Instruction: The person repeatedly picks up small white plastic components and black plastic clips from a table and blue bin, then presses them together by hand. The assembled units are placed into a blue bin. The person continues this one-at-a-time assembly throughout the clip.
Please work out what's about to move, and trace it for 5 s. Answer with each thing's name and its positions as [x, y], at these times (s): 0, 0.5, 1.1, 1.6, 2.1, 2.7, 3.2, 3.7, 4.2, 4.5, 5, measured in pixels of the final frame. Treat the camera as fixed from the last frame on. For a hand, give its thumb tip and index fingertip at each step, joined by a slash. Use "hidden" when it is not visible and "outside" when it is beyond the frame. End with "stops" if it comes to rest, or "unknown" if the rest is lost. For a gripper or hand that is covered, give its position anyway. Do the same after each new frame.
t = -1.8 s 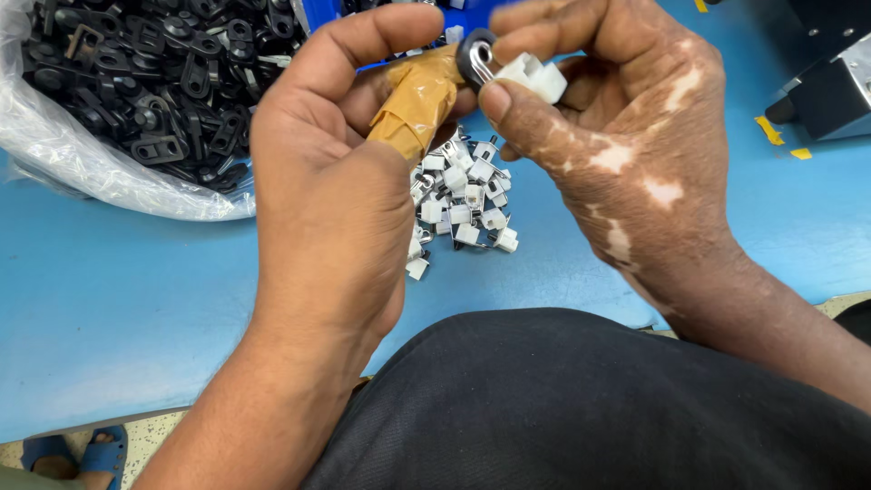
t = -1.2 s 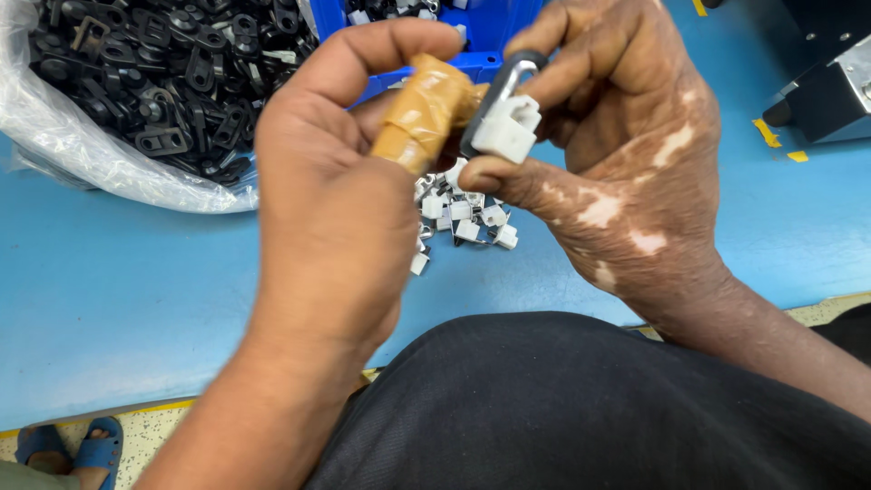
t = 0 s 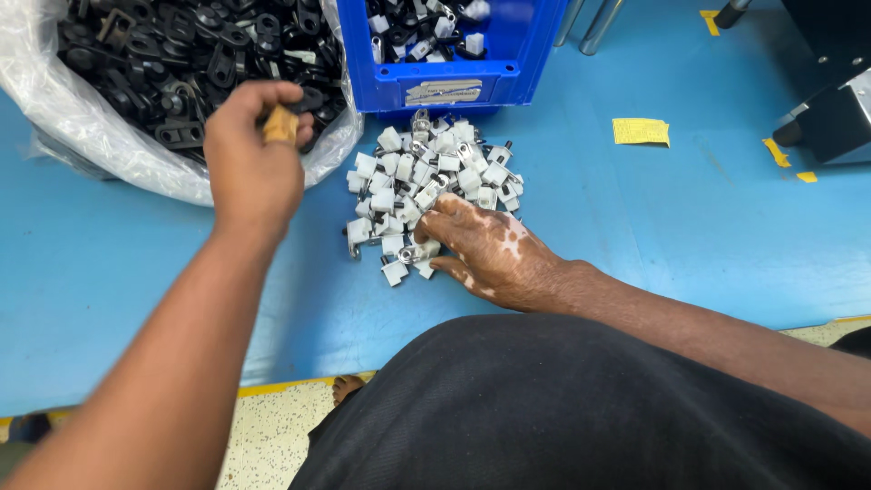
white plastic component with metal tab: hidden [486, 160] [483, 125] [494, 110] [503, 83] [551, 82] [601, 64] [585, 69] [523, 116] [538, 126] [506, 158]
black oval clip: hidden [364, 181] [437, 144] [482, 164] [474, 92] [512, 107] [519, 80] [511, 71] [502, 76] [528, 82] [492, 139]
left hand: [285, 139]/[301, 92] [338, 165]/[361, 177] [405, 145]/[440, 140] [446, 129]/[454, 102] [440, 154]/[437, 79] [483, 104]/[459, 50] [461, 98]/[454, 57] [486, 83]/[468, 27] [458, 117]/[447, 47] [485, 117]/[481, 58] [454, 186]/[454, 114]
right hand: [434, 270]/[419, 238] [492, 163]/[496, 145] [488, 151]/[489, 105] [509, 138]/[494, 94] [488, 120]/[512, 45] [507, 124]/[564, 43] [540, 106]/[569, 75] [525, 77]/[548, 42] [519, 168]/[566, 89] [501, 193]/[567, 90] [472, 220]/[505, 149]

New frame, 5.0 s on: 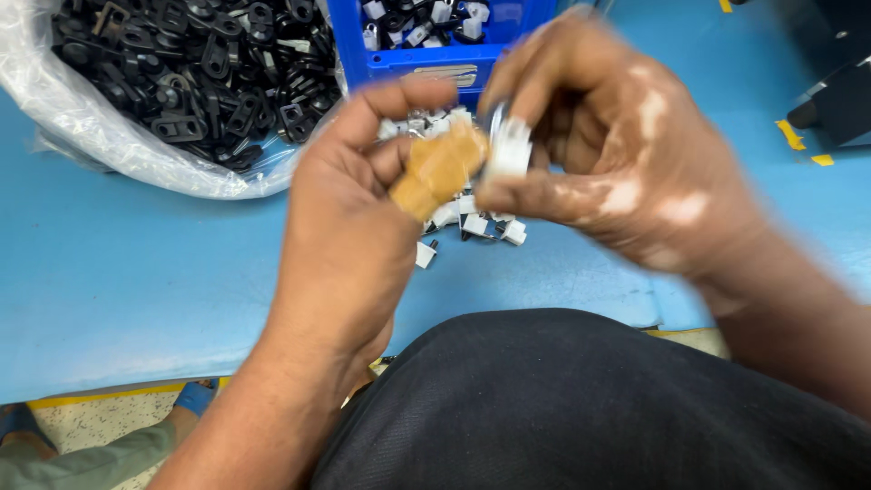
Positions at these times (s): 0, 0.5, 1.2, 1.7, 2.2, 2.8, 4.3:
white plastic component with metal tab: [425, 255] [425, 255] [444, 246] [462, 231] [570, 98] [745, 28] hidden
black oval clip: hidden hidden [373, 155] [397, 169] [509, 156] [540, 117] [679, 67]
left hand: [454, 178]/[454, 103] [302, 125]/[309, 107] [350, 187]/[352, 140] [370, 187]/[381, 147] [474, 140]/[501, 131] [526, 125]/[549, 116] [635, 74]/[626, 54]
right hand: [470, 214]/[506, 140] [454, 235]/[456, 201] [448, 274]/[422, 250] [460, 245]/[438, 236] [524, 157]/[524, 111] [602, 128]/[595, 95] [696, 94]/[759, 28]

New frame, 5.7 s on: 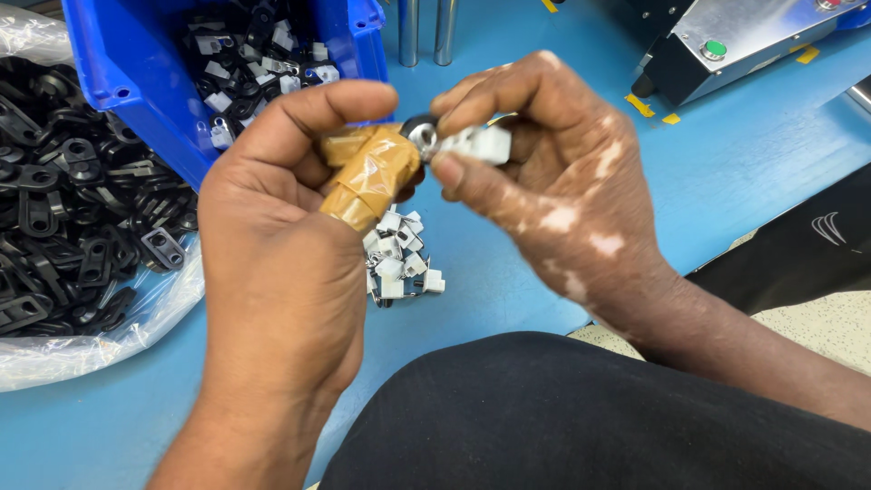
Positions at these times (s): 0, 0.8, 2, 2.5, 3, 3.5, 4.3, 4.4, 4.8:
white plastic component with metal tab: [479, 146] [425, 171] hidden hidden hidden hidden hidden hidden hidden
black oval clip: [419, 135] [402, 133] hidden hidden hidden hidden hidden hidden hidden
white plastic component with metal tab: hidden hidden hidden [325, 222] [336, 213] [346, 166] [330, 216] [329, 216] [324, 228]
black oval clip: hidden hidden hidden hidden hidden [219, 239] [328, 250] [332, 247] [310, 238]
left hand: [405, 158]/[383, 101] [374, 160]/[359, 101] [124, 284]/[127, 251] [132, 275]/[106, 235] [145, 262]/[125, 246] [176, 235]/[177, 215] [281, 243]/[313, 216] [283, 249]/[310, 226] [280, 240]/[315, 233]
right hand: [441, 172]/[459, 127] [403, 229]/[455, 147] [332, 270]/[327, 234] [324, 237]/[325, 221] [340, 212]/[339, 200] [346, 190]/[342, 152] [332, 236]/[331, 202] [339, 236]/[333, 201] [339, 238]/[312, 209]

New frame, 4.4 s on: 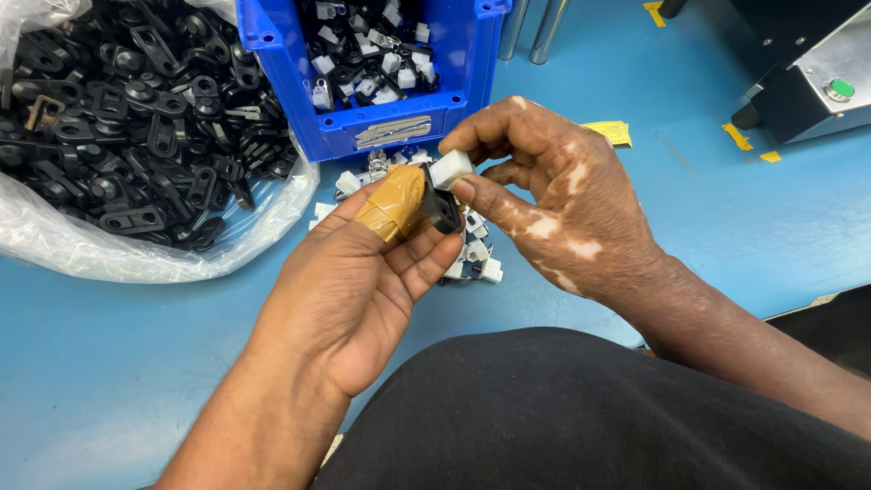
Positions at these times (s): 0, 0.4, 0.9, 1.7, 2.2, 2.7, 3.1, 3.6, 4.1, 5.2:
white plastic component with metal tab: [450, 169] [454, 175] [470, 116] [487, 117] [503, 111] [527, 79] [507, 95] [499, 134] [510, 154] [355, 382]
black oval clip: [440, 203] [422, 191] [450, 146] [451, 145] [447, 137] [447, 88] [444, 85] [485, 86] [501, 120] [369, 370]
left hand: [399, 196]/[421, 181] [398, 187]/[425, 188] [459, 159]/[436, 85] [416, 130]/[413, 98] [433, 104]/[407, 64] [409, 110]/[387, 65] [428, 109]/[387, 55] [433, 128]/[412, 64] [468, 114]/[452, 66] [229, 285]/[236, 248]
right hand: [457, 188]/[456, 155] [465, 186]/[448, 155] [467, 140]/[470, 100] [475, 158]/[512, 88] [462, 138]/[513, 73] [476, 109]/[499, 79] [468, 128]/[489, 73] [461, 190]/[521, 103] [463, 208]/[537, 123] [435, 305]/[435, 270]

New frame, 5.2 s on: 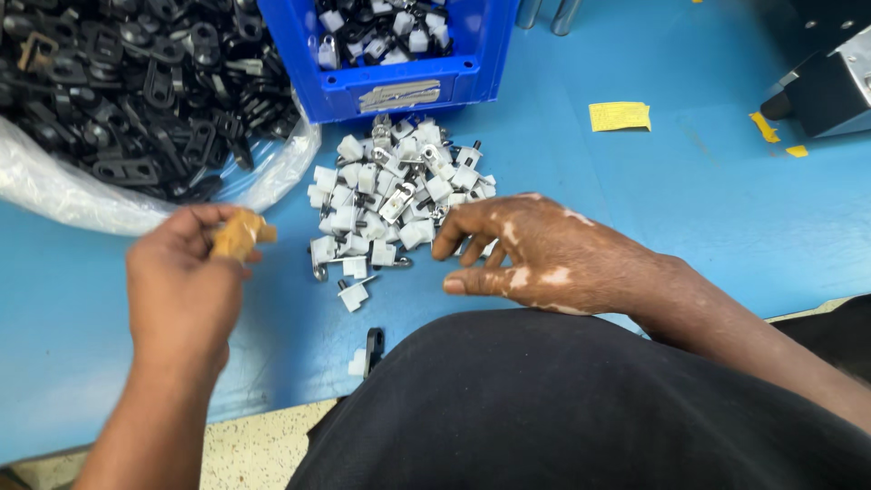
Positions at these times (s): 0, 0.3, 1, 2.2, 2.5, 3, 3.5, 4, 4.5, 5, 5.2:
white plastic component with metal tab: [352, 295] [352, 295] [352, 295] [416, 249] [463, 208] [474, 195] [485, 191] [534, 136] [522, 148] [534, 111] [547, 90]
black oval clip: hidden hidden hidden hidden hidden hidden hidden [458, 181] [473, 155] [533, 176] [512, 122]
left hand: [239, 253]/[248, 217] [336, 362]/[340, 338] [197, 171]/[152, 127] [228, 156]/[237, 114] [132, 100]/[136, 76] [186, 165]/[157, 140] [182, 154]/[151, 124] [420, 170]/[440, 155] [453, 136]/[487, 143] [509, 146]/[493, 103] [520, 153]/[499, 77]
right hand: [446, 292]/[447, 256] [398, 342]/[372, 322] [430, 105]/[417, 105] [416, 273]/[407, 248] [461, 212]/[450, 200] [480, 189]/[457, 180] [489, 193]/[470, 177] [527, 168]/[535, 110] [539, 165]/[526, 120] [539, 136]/[530, 91] [544, 116]/[539, 76]

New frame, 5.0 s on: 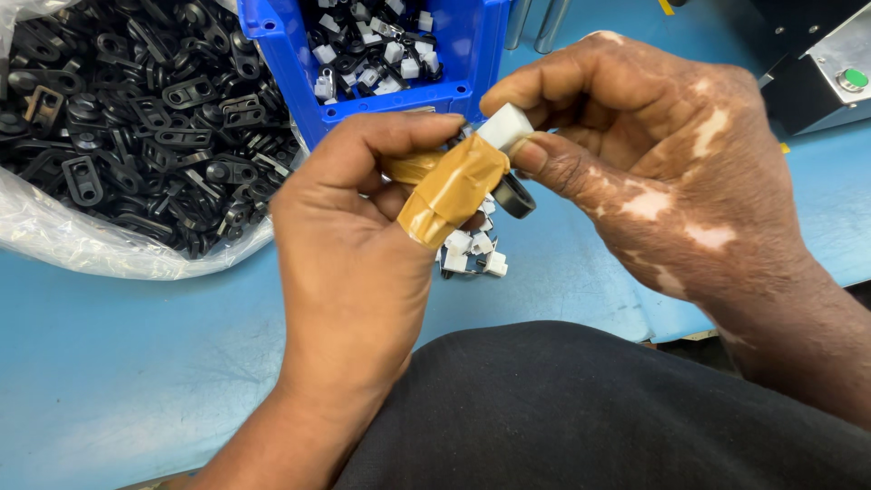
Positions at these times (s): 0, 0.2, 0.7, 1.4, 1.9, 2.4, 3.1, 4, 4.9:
white plastic component with metal tab: [504, 129] [514, 109] [516, 96] [515, 132] [561, 103] [570, 121] [471, 150] [501, 155] hidden
black oval clip: [509, 191] [484, 140] [493, 131] [487, 195] [501, 136] hidden hidden [487, 134] hidden
left hand: [483, 164]/[464, 122] [494, 169]/[468, 97] [489, 157]/[474, 73] [464, 142]/[454, 112] [466, 138]/[464, 107] [473, 134]/[459, 93] [434, 120]/[416, 69] [434, 145]/[458, 130] [234, 207]/[236, 171]
right hand: [511, 152]/[499, 109] [514, 133]/[506, 93] [521, 115]/[512, 73] [510, 171]/[549, 91] [530, 164]/[600, 73] [497, 139]/[531, 98] [456, 171]/[486, 112] [457, 208]/[510, 117] [555, 89]/[587, 0]

